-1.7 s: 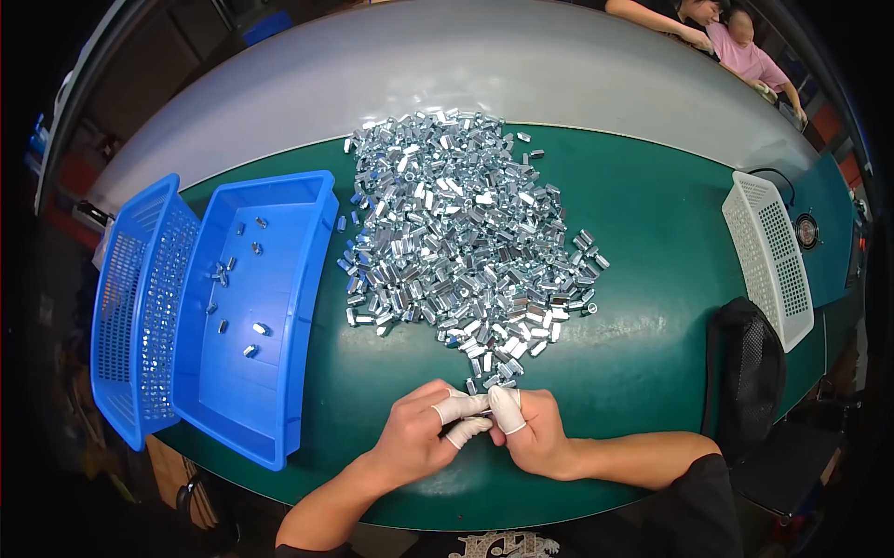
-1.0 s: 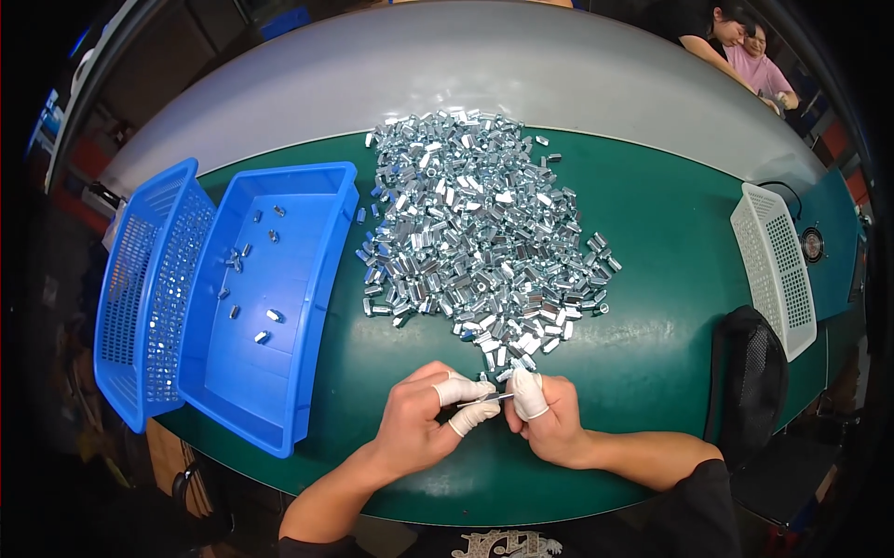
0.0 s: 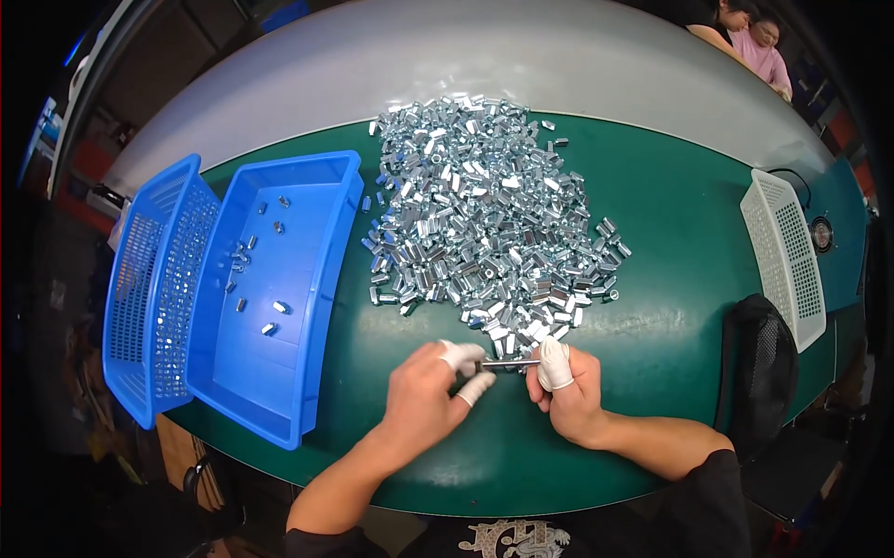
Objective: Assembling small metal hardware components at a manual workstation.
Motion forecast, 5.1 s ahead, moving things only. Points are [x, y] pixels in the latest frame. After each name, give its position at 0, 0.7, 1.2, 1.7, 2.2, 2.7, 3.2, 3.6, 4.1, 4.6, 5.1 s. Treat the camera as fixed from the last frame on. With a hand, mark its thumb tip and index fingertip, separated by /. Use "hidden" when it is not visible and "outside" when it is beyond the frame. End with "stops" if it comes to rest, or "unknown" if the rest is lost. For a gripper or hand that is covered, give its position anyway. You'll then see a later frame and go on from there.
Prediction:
thin metal rod: [514, 363] [505, 364] [502, 379] [490, 386] [508, 364] [472, 383] [473, 390] [473, 390] [468, 394] [468, 388] [490, 388]
silver hex coupling nut: [475, 368] [466, 366] [472, 383] [474, 387] [373, 371] hidden hidden hidden hidden hidden hidden
left hand: [482, 380]/[472, 361] [471, 376]/[465, 357] [474, 393]/[465, 381] [479, 380]/[477, 381] [381, 375]/[367, 367] [121, 473]/[90, 329] [244, 364]/[254, 235] [262, 384]/[274, 291] [318, 387]/[337, 318] [285, 395]/[310, 332] [147, 485]/[144, 390]
right hand: [549, 348]/[530, 373] [544, 347]/[536, 390] [527, 364]/[522, 403] [516, 371]/[513, 404] [543, 350]/[526, 384] [502, 368]/[509, 402] [494, 370]/[513, 404] [496, 370]/[510, 407] [487, 375]/[508, 406] [491, 375]/[506, 409] [521, 374]/[521, 409]

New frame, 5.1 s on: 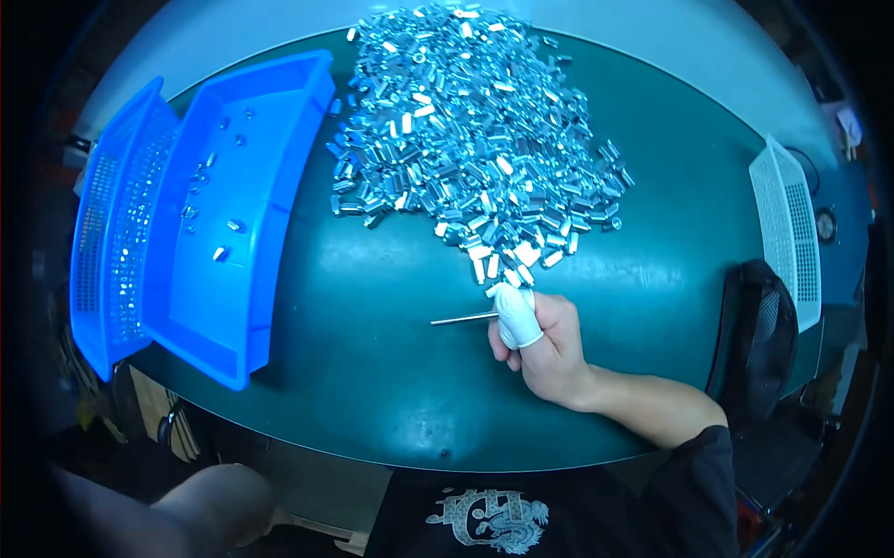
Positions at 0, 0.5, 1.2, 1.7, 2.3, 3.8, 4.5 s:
thin metal rod: [468, 318] [471, 317] [486, 329] [482, 302] [466, 309] [507, 264] [504, 263]
silver hex coupling nut: hidden hidden hidden hidden hidden [444, 239] [455, 264]
right hand: [506, 303]/[503, 346] [507, 301]/[500, 337] [521, 309]/[511, 356] [509, 281]/[508, 333] [496, 292]/[496, 339] [556, 254]/[530, 300] [551, 250]/[533, 310]

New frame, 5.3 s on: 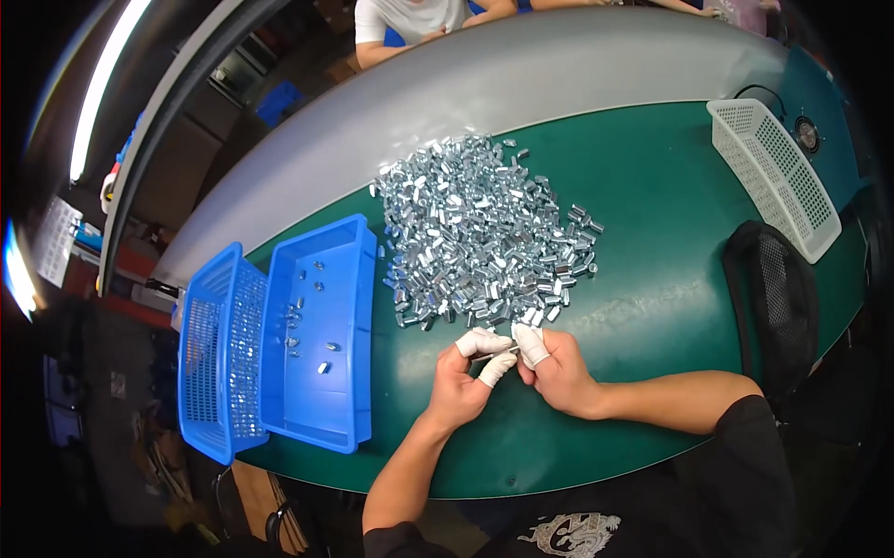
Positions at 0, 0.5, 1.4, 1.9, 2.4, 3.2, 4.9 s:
thin metal rod: [500, 353] [511, 355] [618, 171] [609, 177] [606, 180] [602, 183] [609, 179]
pile of silver hex nuts: [478, 234] [478, 234] [471, 240] [471, 234] [451, 240] [466, 242] [474, 251]
left hand: [512, 357]/[509, 345] [505, 356]/[506, 363] [562, 361]/[558, 314] [545, 322]/[528, 249] [614, 259]/[597, 216] [539, 319]/[542, 304] [564, 294]/[573, 274]
right hand: [522, 333]/[530, 372] [525, 339]/[533, 374] [639, 168]/[627, 200] [632, 173]/[622, 211] [631, 176]/[620, 211] [626, 175]/[620, 214] [631, 170]/[626, 203]

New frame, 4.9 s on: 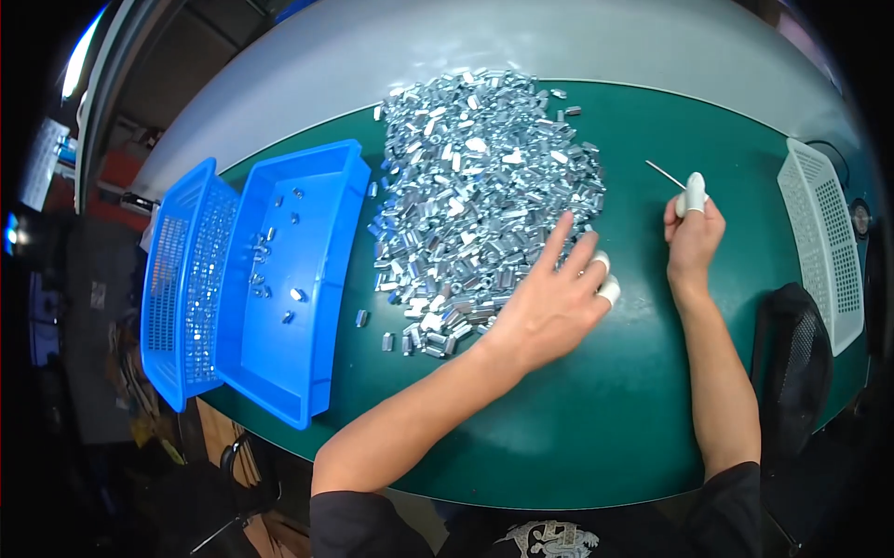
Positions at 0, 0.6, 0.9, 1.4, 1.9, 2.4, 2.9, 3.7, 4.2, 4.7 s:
thin metal rod: [668, 176] [656, 183] [646, 190] [640, 189] [507, 340] [511, 359] [510, 371] [516, 356] [549, 325] [553, 304]
silver hex coupling nut: hidden hidden hidden hidden [464, 324] [484, 361] [504, 373] [488, 359] hidden hidden
left hand: [583, 295]/[600, 274] [519, 311]/[524, 297] [492, 284]/[489, 268] [575, 342]/[577, 316] [463, 330]/[453, 308] [495, 372]/[490, 348] [517, 390]/[507, 363] [473, 365]/[470, 350] [454, 331]/[446, 299] [517, 360]/[526, 341]
right hand: [697, 177]/[678, 210] [689, 186]/[665, 220] [676, 190]/[656, 230] [672, 188]/[655, 229] [553, 317]/[546, 359] [543, 348]/[544, 378] [528, 357]/[534, 387] [552, 337]/[550, 379] [591, 314]/[571, 337] [595, 291]/[578, 325]

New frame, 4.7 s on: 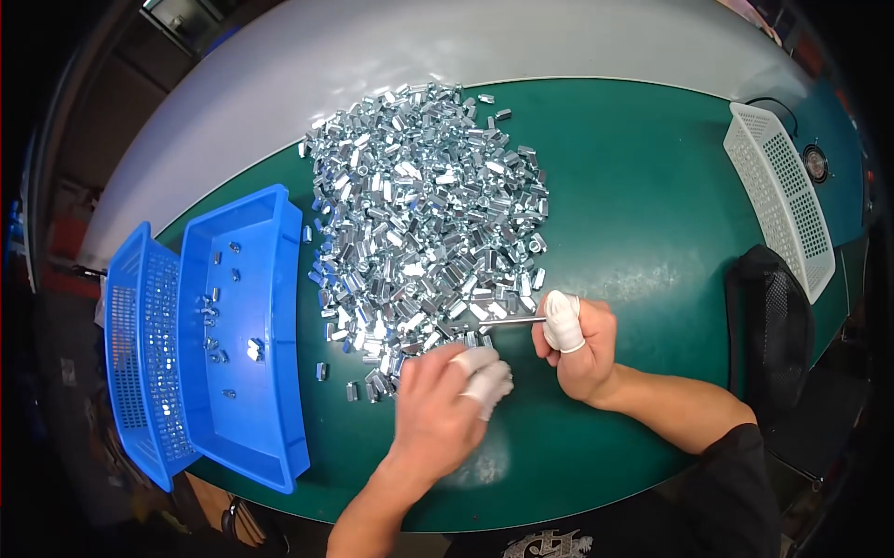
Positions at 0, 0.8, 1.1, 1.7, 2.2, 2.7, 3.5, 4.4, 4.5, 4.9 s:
thin metal rod: [514, 321] [488, 359] [487, 383] [480, 378] [488, 352] [472, 353] [470, 345] [464, 394] [472, 392] [456, 398]
silver hex coupling nut: [495, 374] [468, 369] [484, 385] [480, 382] [209, 390] hidden hidden hidden hidden hidden
silver hex coupling nut: hidden hidden hidden hidden hidden hidden [432, 360] [462, 390] [459, 389] [453, 396]
left hand: [489, 382]/[493, 363] [473, 380]/[462, 365] [492, 391]/[481, 381] [486, 387]/[488, 372] [218, 393]/[201, 378] [325, 371]/[317, 362] [445, 370]/[436, 358] [471, 394]/[463, 367] [453, 383]/[456, 362] [469, 398]/[463, 393]
right hand: [557, 301]/[545, 336] [508, 331]/[523, 374] [499, 354]/[506, 389] [507, 346]/[521, 395] [520, 325]/[535, 368] [499, 340]/[512, 367] [509, 315]/[523, 365] [488, 366]/[493, 401] [492, 369]/[499, 403] [489, 372]/[500, 408]

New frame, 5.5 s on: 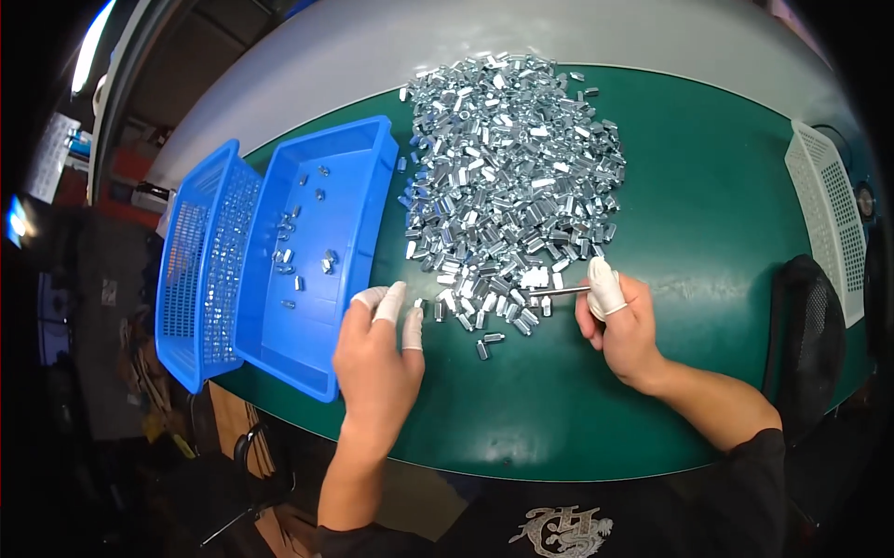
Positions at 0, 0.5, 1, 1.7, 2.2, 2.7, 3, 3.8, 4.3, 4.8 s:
thin metal rod: [560, 292] [545, 299] [540, 307] [534, 333] [539, 328] [543, 304] [538, 308] [557, 292] [551, 315] [516, 334]
silver hex coupling nut: hidden [505, 300] [499, 309] [537, 333] [529, 330] hidden hidden hidden hidden hidden
silver hex coupling nut: hidden hidden hidden hidden hidden hidden [441, 299] [520, 307] [522, 330] [521, 329]
left hand: [409, 313]/[398, 285] [488, 313]/[498, 275] [497, 318]/[487, 296] [545, 340]/[531, 317] [531, 336]/[532, 318] [381, 305]/[356, 286] [454, 309]/[428, 292] [513, 323]/[512, 299] [522, 343]/[527, 319] [532, 334]/[528, 311]
right hand: [599, 267]/[578, 301] [576, 285]/[578, 325] [571, 285]/[571, 338] [565, 306]/[567, 355] [562, 303]/[561, 357] [576, 284]/[574, 334] [571, 297]/[571, 335] [596, 273]/[587, 322] [574, 282]/[574, 336] [548, 308]/[551, 352]

